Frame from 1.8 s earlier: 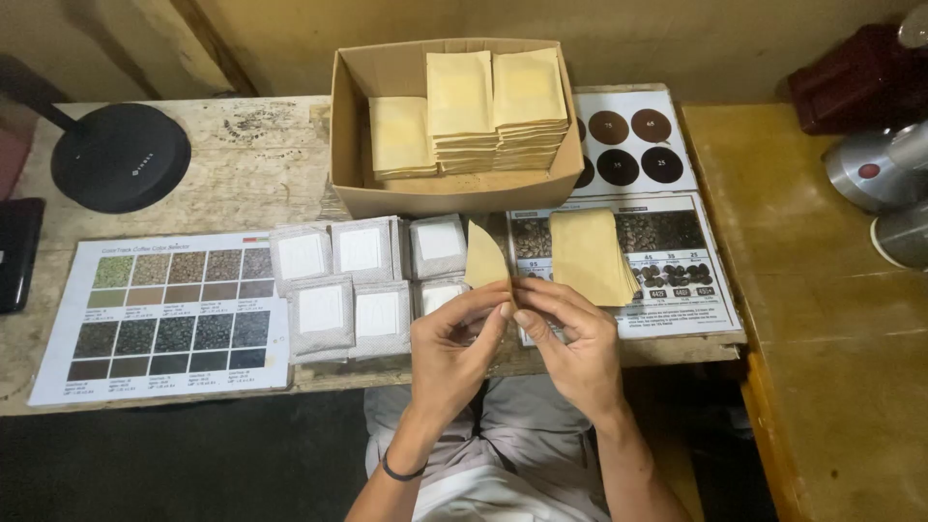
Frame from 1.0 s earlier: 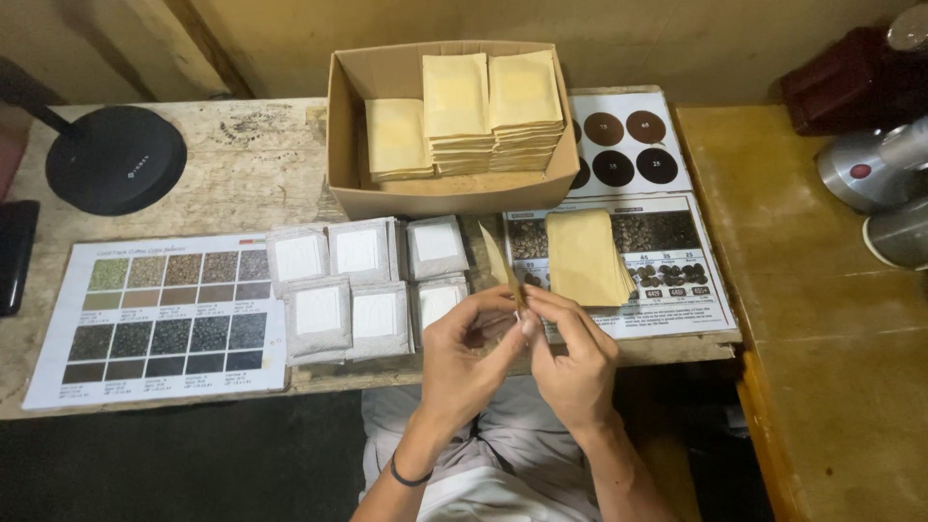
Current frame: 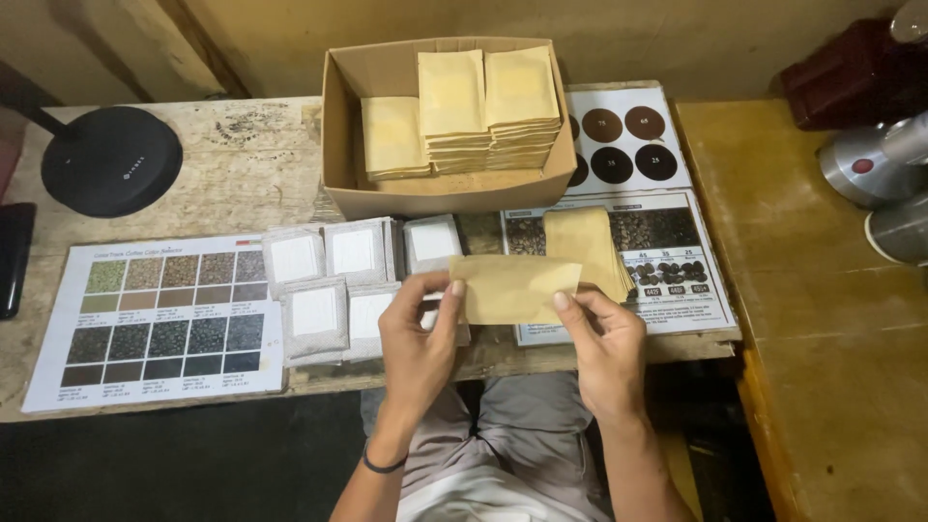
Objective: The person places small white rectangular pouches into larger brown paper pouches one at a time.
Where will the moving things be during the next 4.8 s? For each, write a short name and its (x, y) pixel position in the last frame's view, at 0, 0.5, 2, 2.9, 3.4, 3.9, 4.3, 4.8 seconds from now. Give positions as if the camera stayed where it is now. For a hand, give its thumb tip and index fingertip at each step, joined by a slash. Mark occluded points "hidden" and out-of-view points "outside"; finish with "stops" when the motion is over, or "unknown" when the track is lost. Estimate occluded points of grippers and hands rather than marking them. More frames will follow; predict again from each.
brown paper pouch: (515, 290) (506, 295) (494, 293) (380, 268) (368, 266) (313, 279) (316, 286) (345, 268)
small white pouch: (436, 304) (436, 304) (436, 304) (436, 304) (436, 304) (436, 304) (437, 307) (455, 306)
left hand: (456, 287)/(459, 280) (450, 290)/(455, 290) (423, 297)/(429, 300) (370, 244)/(398, 220) (345, 241)/(397, 225) (289, 269)/(329, 237) (299, 277)/(331, 246) (323, 255)/(361, 227)
right hand: (559, 297)/(550, 312) (551, 295)/(552, 292) (557, 303)/(552, 308) (385, 357)/(387, 327) (392, 372)/(395, 320) (445, 307)/(468, 288) (423, 325)/(464, 284) (451, 299)/(456, 294)

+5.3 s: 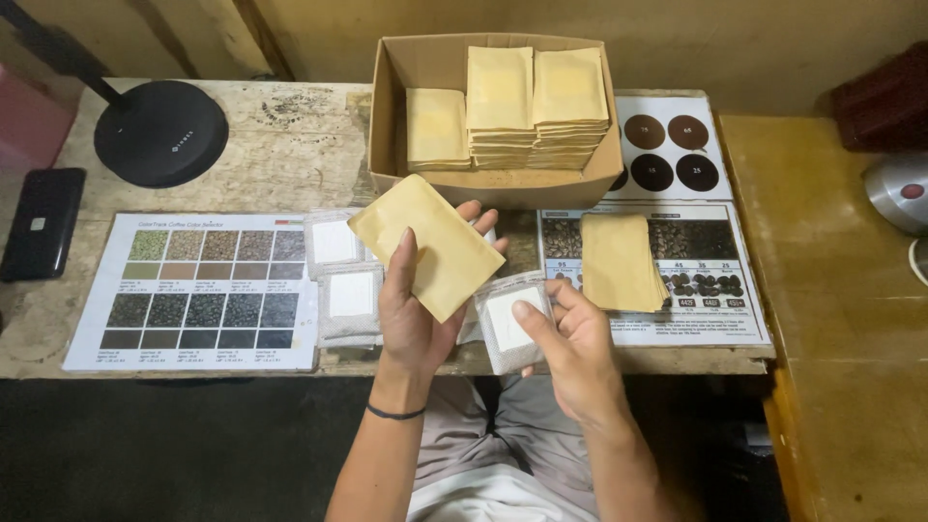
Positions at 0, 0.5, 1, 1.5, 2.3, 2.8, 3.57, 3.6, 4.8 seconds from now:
brown paper pouch: (428, 246) (440, 248) (445, 249) (453, 256) (452, 256) (452, 253) (444, 256) (447, 256) (453, 272)
small white pouch: (513, 322) (503, 328) (499, 329) (491, 337) (498, 328) (500, 324) (490, 314) (492, 314) (479, 326)
left hand: (408, 232)/(449, 202) (427, 235)/(469, 206) (429, 236)/(489, 213) (441, 246)/(505, 229) (450, 250)/(506, 234) (453, 250)/(504, 230) (443, 237)/(462, 216) (443, 238)/(462, 216) (426, 233)/(440, 208)
right hand: (516, 306)/(521, 296) (499, 309)/(498, 305) (497, 311)/(493, 310) (486, 322)/(486, 322) (491, 320)/(502, 305) (493, 310)/(502, 296) (512, 318)/(497, 309) (516, 319)/(499, 314) (503, 326)/(487, 316)

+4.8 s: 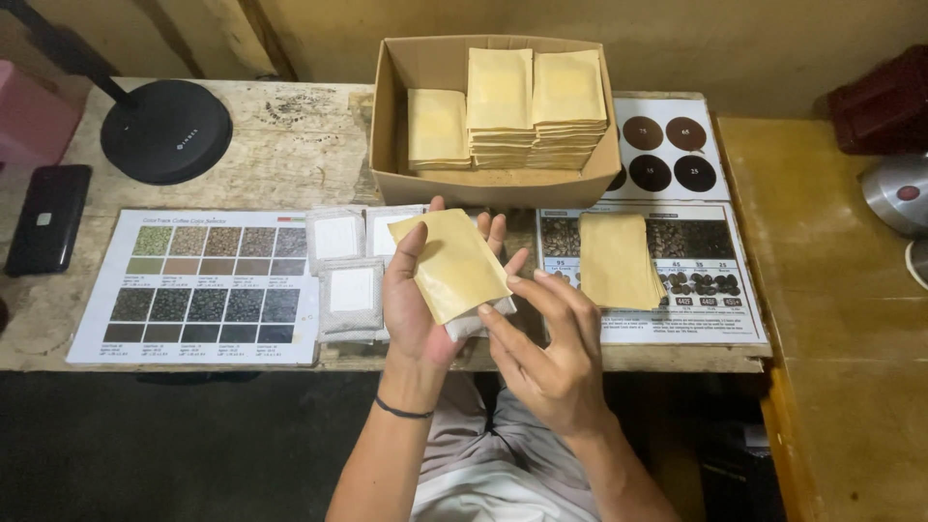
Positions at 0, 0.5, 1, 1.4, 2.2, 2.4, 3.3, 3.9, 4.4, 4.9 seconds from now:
brown paper pouch: (451, 265) (452, 267) (475, 269) (499, 254) (484, 267) (477, 267) (434, 110) (433, 119) stops
left hand: (424, 227)/(438, 203) (425, 232)/(444, 199) (468, 255)/(486, 225) (506, 301)/(499, 291) (492, 288)/(485, 280) (477, 277)/(472, 272) (433, 131)/(412, 113) (432, 150)/(426, 124) (420, 146)/(425, 139) (483, 125)/(488, 109)
right hand: (500, 318)/(483, 308) (508, 312)/(477, 308) (493, 316)/(498, 327) (519, 295)/(523, 312) (496, 293)/(505, 308) (471, 286)/(484, 298) (513, 271)/(514, 268) (509, 273)/(510, 269) (509, 275)/(510, 272) (535, 270)/(521, 260)

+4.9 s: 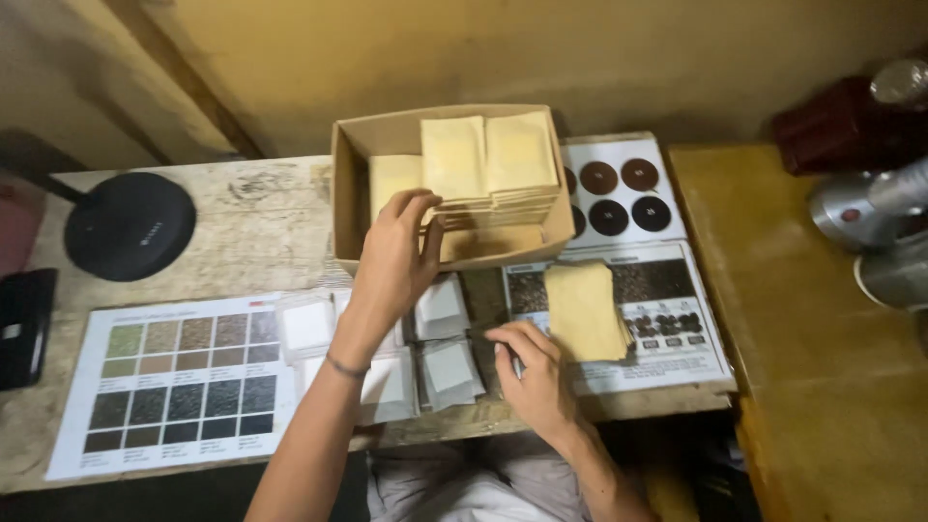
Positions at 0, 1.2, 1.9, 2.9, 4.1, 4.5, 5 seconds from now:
brown paper pouch: (584, 312) (585, 311) (583, 313) (488, 341) (482, 350) (498, 331) (511, 346)
left hand: (437, 218)/(440, 200) (559, 378)/(569, 352) (546, 382)/(524, 341) (506, 399)/(504, 376) (493, 389)/(497, 394) (504, 386)/(497, 387) (456, 351)/(452, 332)
right hand: (503, 345)/(488, 337) (580, 366)/(581, 332) (621, 336)/(612, 327) (513, 399)/(502, 371) (503, 407)/(500, 378) (524, 391)/(522, 386) (550, 377)/(546, 378)

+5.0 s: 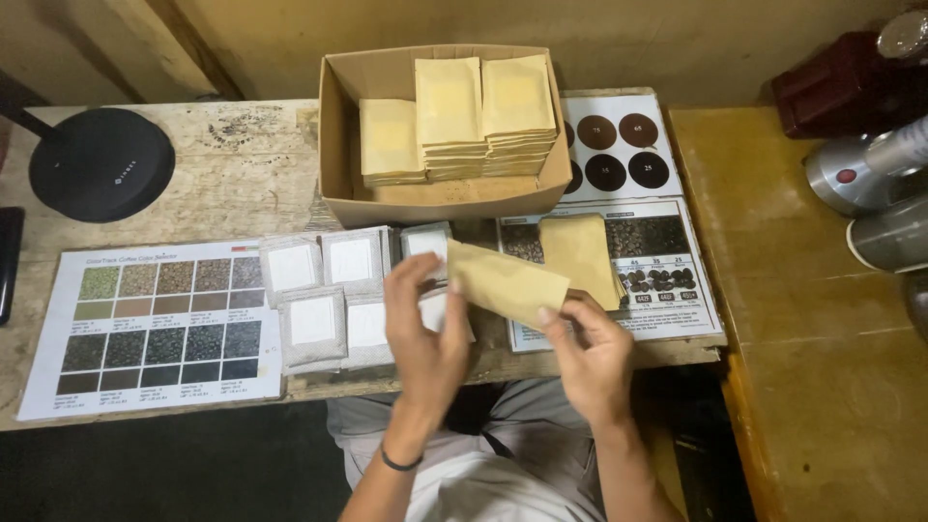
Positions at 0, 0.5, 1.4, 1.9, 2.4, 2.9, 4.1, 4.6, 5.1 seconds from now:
brown paper pouch: (506, 284) (501, 292) (498, 301) (492, 304) (524, 242) (383, 295) (343, 289) (377, 275) (392, 275)
small white pouch: (435, 314) (435, 314) (435, 314) (435, 314) (435, 314) hidden (447, 322) (468, 346) (456, 350)
left hand: (450, 281)/(446, 262) (444, 275)/(452, 277) (443, 280)/(450, 280) (440, 282)/(442, 282) (380, 261)/(395, 262) (364, 261)/(414, 246) (302, 267)/(319, 227) (341, 254)/(348, 212) (356, 253)/(361, 209)
right hand: (545, 314)/(540, 316) (546, 303)/(543, 307) (547, 302)/(538, 299) (578, 305)/(548, 295) (573, 317)/(553, 289) (377, 424)/(381, 340) (455, 317)/(462, 319) (487, 320)/(484, 313) (469, 319)/(470, 321)

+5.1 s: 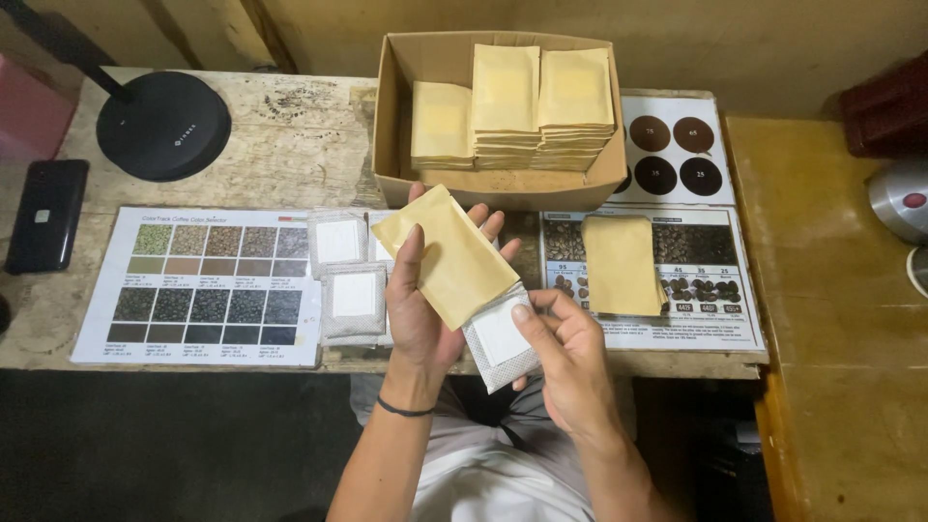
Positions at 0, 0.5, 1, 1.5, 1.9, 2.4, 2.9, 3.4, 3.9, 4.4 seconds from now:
brown paper pouch: (447, 257) (450, 259) (451, 264) (450, 262) (458, 261) (473, 252) (454, 255) (449, 260) (450, 262) (458, 263)
small white pouch: (502, 338) (500, 339) (496, 342) (499, 334) (501, 333) (534, 318) (493, 322) stops
left hand: (416, 231)/(421, 189) (424, 232)/(430, 192) (427, 236)/(432, 194) (422, 237)/(451, 194) (443, 244)/(467, 195) (450, 241)/(439, 197) (434, 232)/(426, 191) (417, 231)/(422, 199) (422, 233)/(421, 201) (442, 237)/(436, 196)
right hand: (518, 309)/(516, 311) (512, 305)/(510, 314) (503, 309)/(501, 314) (502, 323)/(515, 300) (503, 314)/(516, 296) (520, 296)/(516, 291) (520, 331)/(507, 322) (516, 344)/(505, 338) (518, 342)/(505, 336) (519, 322)/(507, 319)

